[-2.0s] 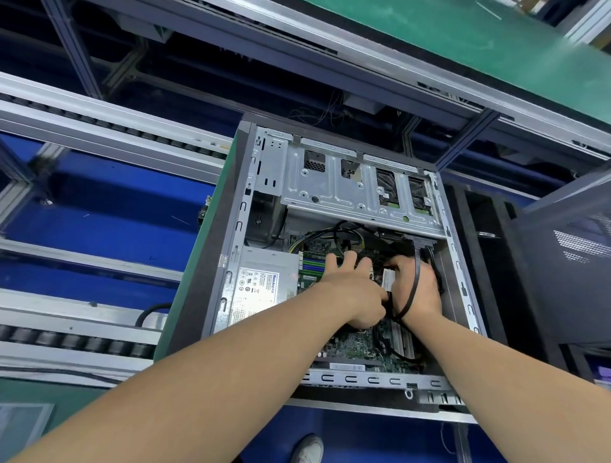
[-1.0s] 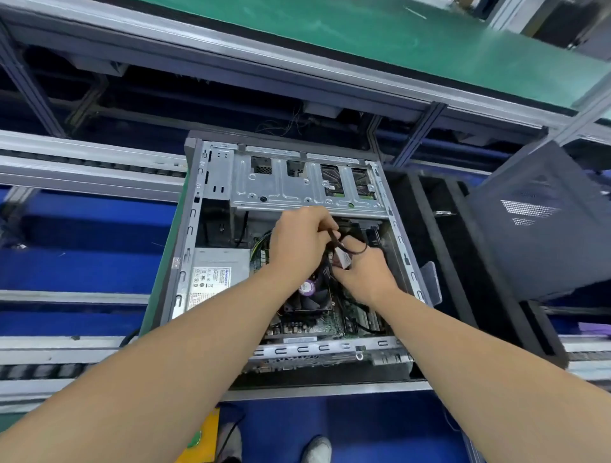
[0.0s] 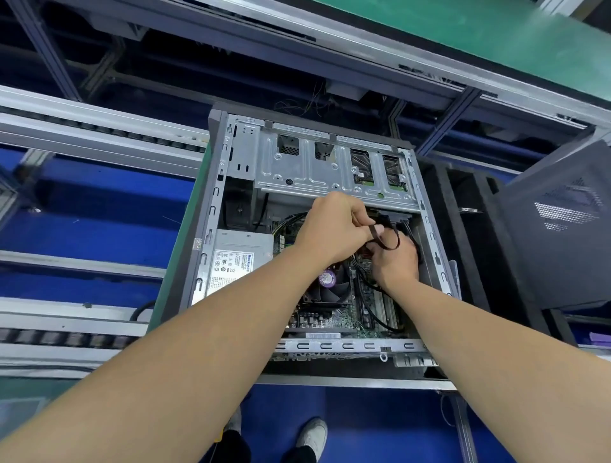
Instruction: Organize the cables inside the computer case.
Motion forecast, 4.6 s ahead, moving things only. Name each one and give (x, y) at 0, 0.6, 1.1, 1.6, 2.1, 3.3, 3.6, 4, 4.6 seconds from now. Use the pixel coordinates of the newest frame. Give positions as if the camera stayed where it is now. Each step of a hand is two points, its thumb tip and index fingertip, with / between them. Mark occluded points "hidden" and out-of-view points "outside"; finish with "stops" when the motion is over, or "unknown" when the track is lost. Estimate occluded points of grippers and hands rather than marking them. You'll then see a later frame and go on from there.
left hand: (379, 228)/(370, 231) (381, 223)/(376, 217) (380, 226)/(382, 221) (365, 234)/(372, 219) (360, 236)/(370, 237) (344, 241)/(359, 251) (358, 240)/(354, 245) (354, 245)/(348, 252) (359, 248)/(350, 260)
right hand: (380, 249)/(373, 242) (378, 246)/(376, 243) (365, 246)/(376, 254) (372, 242)/(380, 245) (373, 250)/(379, 245) (386, 257)/(379, 249) (371, 247)/(376, 252) (370, 245)/(382, 246) (375, 253)/(384, 247)

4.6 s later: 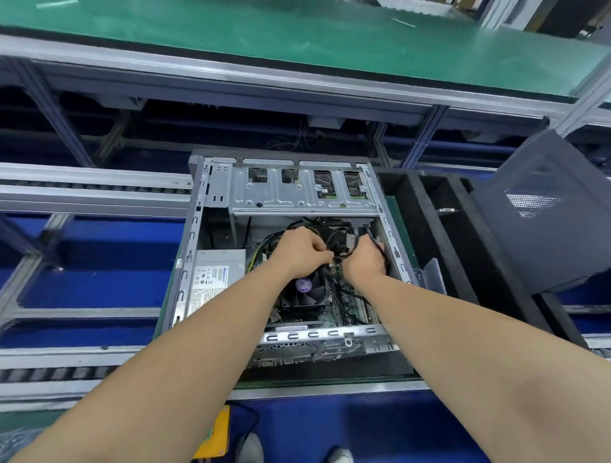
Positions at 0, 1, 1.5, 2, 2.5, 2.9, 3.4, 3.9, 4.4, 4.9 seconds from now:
black cable bundle: (344, 243) (339, 232) stops
left hand: (330, 254)/(323, 266) (267, 222)/(275, 227) (257, 210)/(268, 214) (309, 200)/(319, 201) (304, 207)/(317, 207) (216, 235)/(231, 227) outside outside outside outside
right hand: (351, 259)/(358, 252) (265, 284)/(278, 280) (260, 269)/(282, 266) (278, 299)/(268, 285) (293, 272)/(282, 271) (240, 260)/(246, 263) outside outside outside outside

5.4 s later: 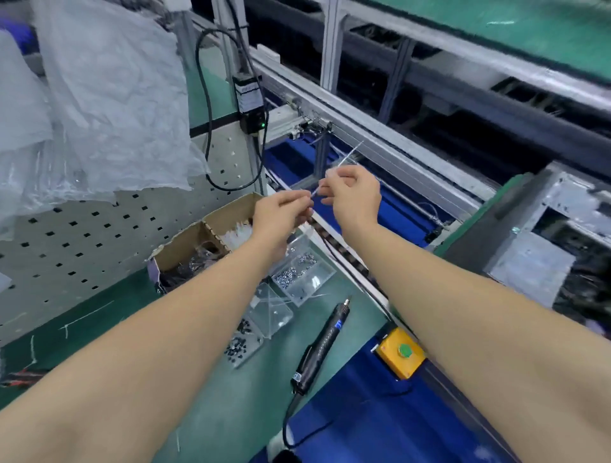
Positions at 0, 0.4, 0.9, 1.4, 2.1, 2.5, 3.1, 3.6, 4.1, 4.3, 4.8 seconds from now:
black cable bundle: (587, 263) (587, 263) (596, 288) (606, 317) outside outside outside outside outside outside outside
white zip tie: (337, 167) (590, 227) outside outside outside outside outside outside outside outside outside
left hand: (308, 206)/(310, 201) (568, 219)/(573, 224) outside outside outside outside outside outside outside outside outside
right hand: (332, 176)/(333, 178) outside/(605, 239) outside outside outside outside outside outside outside outside outside

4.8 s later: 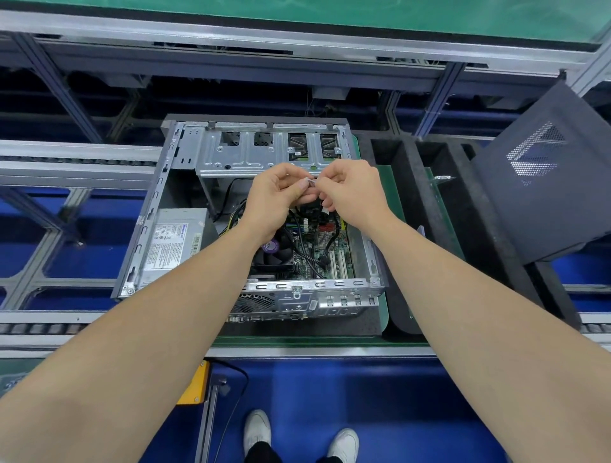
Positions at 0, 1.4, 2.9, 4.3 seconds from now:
black cable bundle: (316, 212) (315, 214) (300, 216) (300, 216)
white zip tie: (313, 181) (309, 183) (292, 199) hidden
left hand: (305, 186)/(309, 181) (308, 178)/(310, 190) (268, 182)/(271, 184) unknown
right hand: (321, 182)/(319, 188) (313, 184)/(315, 184) (306, 188)/(309, 196) unknown

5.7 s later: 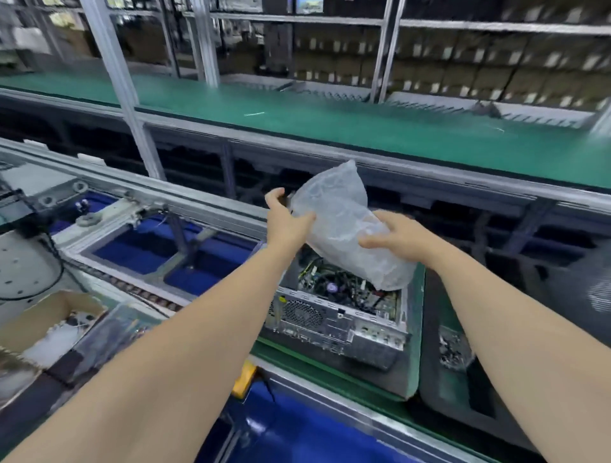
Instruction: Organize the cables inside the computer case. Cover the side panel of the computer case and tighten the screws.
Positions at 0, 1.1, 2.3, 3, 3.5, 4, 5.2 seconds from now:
translucent white plastic bag: (346, 225) (342, 278) (342, 274) (342, 274) (342, 274) (342, 274) hidden
dark gray vented side panel: (584, 291) (584, 291) (584, 291) outside outside outside (324, 258)
left hand: (313, 212)/(286, 192) (314, 262)/(317, 254) (434, 240)/(438, 245) outside outside (521, 209)/(499, 199) (311, 261)/(303, 242)
right hand: (356, 239)/(360, 218) (335, 295)/(351, 270) (448, 247)/(447, 247) outside outside outside (369, 287)/(361, 285)

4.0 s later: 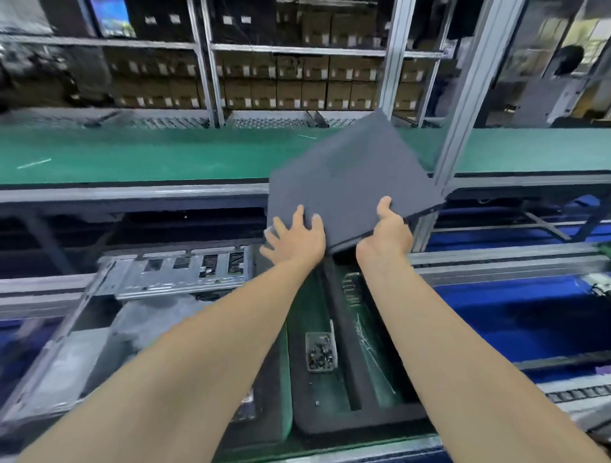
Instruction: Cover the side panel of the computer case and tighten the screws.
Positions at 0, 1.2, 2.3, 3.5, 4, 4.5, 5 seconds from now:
dark gray vented side panel: (351, 183) (86, 359) (60, 357) (75, 364) (83, 364) (90, 357) (96, 353)
left hand: (314, 216)/(300, 209) (103, 352)/(96, 326) (62, 334)/(16, 358) (67, 343)/(27, 362) (85, 345)/(75, 318) (100, 346)/(84, 321) (105, 341)/(89, 325)
right hand: (377, 205)/(378, 210) (186, 352)/(180, 351) (103, 423)/(103, 359) (126, 418)/(104, 366) (112, 435)/(107, 372) (115, 428)/(120, 361) (109, 432)/(130, 359)

